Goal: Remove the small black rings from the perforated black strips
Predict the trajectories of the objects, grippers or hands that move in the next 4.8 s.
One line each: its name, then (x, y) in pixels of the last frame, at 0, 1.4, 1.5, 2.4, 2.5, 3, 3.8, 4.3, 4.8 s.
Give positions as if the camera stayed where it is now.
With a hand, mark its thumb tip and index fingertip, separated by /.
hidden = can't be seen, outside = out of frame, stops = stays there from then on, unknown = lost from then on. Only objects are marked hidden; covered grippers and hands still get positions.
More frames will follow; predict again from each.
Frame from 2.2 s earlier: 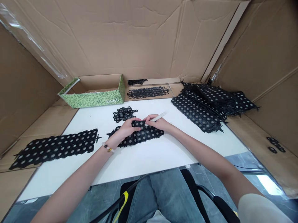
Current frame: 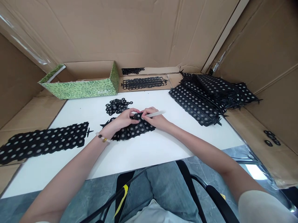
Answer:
white pen-shaped tool: (155, 114) (157, 113) (157, 113) (156, 112) (157, 111) (159, 109) (157, 113) (162, 107) (160, 109)
left hand: (140, 121)/(140, 114) (141, 118)/(141, 114) (141, 118)/(141, 111) (141, 118)/(141, 110) (141, 118)/(141, 110) (143, 116)/(138, 118) (142, 117)/(140, 107) (143, 115)/(141, 113) (143, 114)/(142, 114)
right hand: (143, 116)/(144, 118) (144, 114)/(146, 117) (143, 114)/(146, 118) (144, 113)/(146, 116) (144, 112)/(147, 115) (146, 110)/(149, 114) (144, 112)/(146, 116) (146, 108)/(149, 112) (146, 110)/(148, 113)

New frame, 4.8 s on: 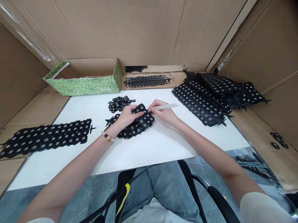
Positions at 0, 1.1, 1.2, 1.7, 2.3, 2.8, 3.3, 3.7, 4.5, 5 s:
black perforated strip: (134, 126) (133, 128) (133, 128) (133, 127) (134, 124) (131, 115) (130, 112) (130, 110) (132, 110) (132, 101)
white pen-shaped tool: (163, 107) (161, 109) (161, 108) (162, 108) (166, 102) (169, 101) (164, 108) (163, 108) (164, 111) (172, 105)
left hand: (146, 113)/(144, 112) (146, 116)/(141, 113) (146, 116)/(140, 113) (144, 114)/(139, 106) (141, 105)/(138, 101) (152, 118)/(151, 111) (141, 109)/(139, 110) (141, 109)/(139, 108) (143, 109)/(142, 109) (134, 103)/(135, 102)
right hand: (149, 108)/(151, 111) (148, 111)/(150, 114) (147, 112)/(149, 114) (147, 110)/(149, 113) (148, 108)/(152, 110) (154, 101)/(154, 104) (147, 105)/(149, 109) (149, 104)/(151, 108) (148, 106)/(149, 109) (152, 102)/(154, 105)

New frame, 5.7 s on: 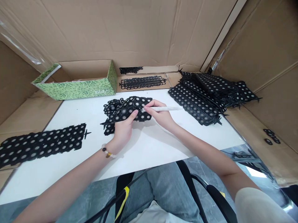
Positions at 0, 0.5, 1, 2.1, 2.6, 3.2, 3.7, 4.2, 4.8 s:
white pen-shaped tool: (162, 108) (165, 108) (161, 109) (162, 107) (177, 102) (162, 111) (159, 113) (162, 109) (159, 113)
left hand: (139, 111)/(132, 105) (134, 109)/(135, 108) (138, 111)/(136, 110) (137, 111)/(133, 109) (136, 110)/(132, 108) (141, 114)/(135, 110) stops
right hand: (144, 108)/(146, 110) (147, 106)/(149, 109) (145, 108)/(147, 110) (145, 106)/(147, 109) (157, 95)/(159, 100) (144, 110)/(147, 112) (146, 109)/(148, 113) (146, 108)/(148, 110) (145, 110)/(146, 113)

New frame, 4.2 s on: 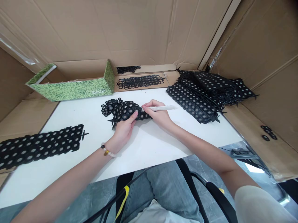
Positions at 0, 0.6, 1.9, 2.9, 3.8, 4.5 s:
black perforated strip: (129, 110) (130, 111) (130, 112) (134, 115) (138, 115) (139, 116)
white pen-shaped tool: (160, 108) (157, 112) (161, 111) (159, 111) (157, 114) (157, 114)

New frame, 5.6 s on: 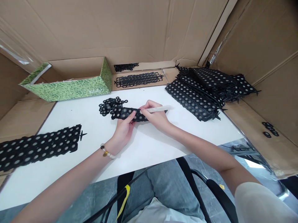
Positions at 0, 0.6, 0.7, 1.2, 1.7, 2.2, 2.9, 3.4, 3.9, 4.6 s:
white pen-shaped tool: (156, 109) (155, 112) (155, 112) (158, 107) (143, 113) (146, 110) (150, 103) (162, 99) (157, 106) (155, 111)
right hand: (142, 110)/(145, 113) (140, 110)/(143, 114) (140, 110)/(143, 113) (142, 108)/(146, 111) (145, 113)/(141, 113) (145, 115)/(146, 116) (144, 107)/(145, 108) (150, 94)/(144, 106) (142, 109)/(143, 110) (141, 110)/(142, 113)

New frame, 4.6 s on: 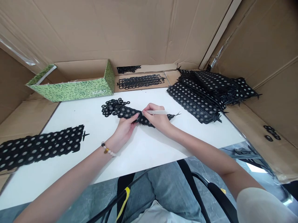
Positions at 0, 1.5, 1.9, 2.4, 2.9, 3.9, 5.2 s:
white pen-shaped tool: (157, 112) (157, 111) (157, 113) (162, 106) (159, 109) (160, 109) (157, 114)
left hand: (140, 114)/(137, 113) (140, 113)/(139, 113) (140, 113)/(139, 112) (136, 110)/(136, 111) (142, 114)/(139, 113) (141, 114)/(138, 119) (142, 115)/(140, 120)

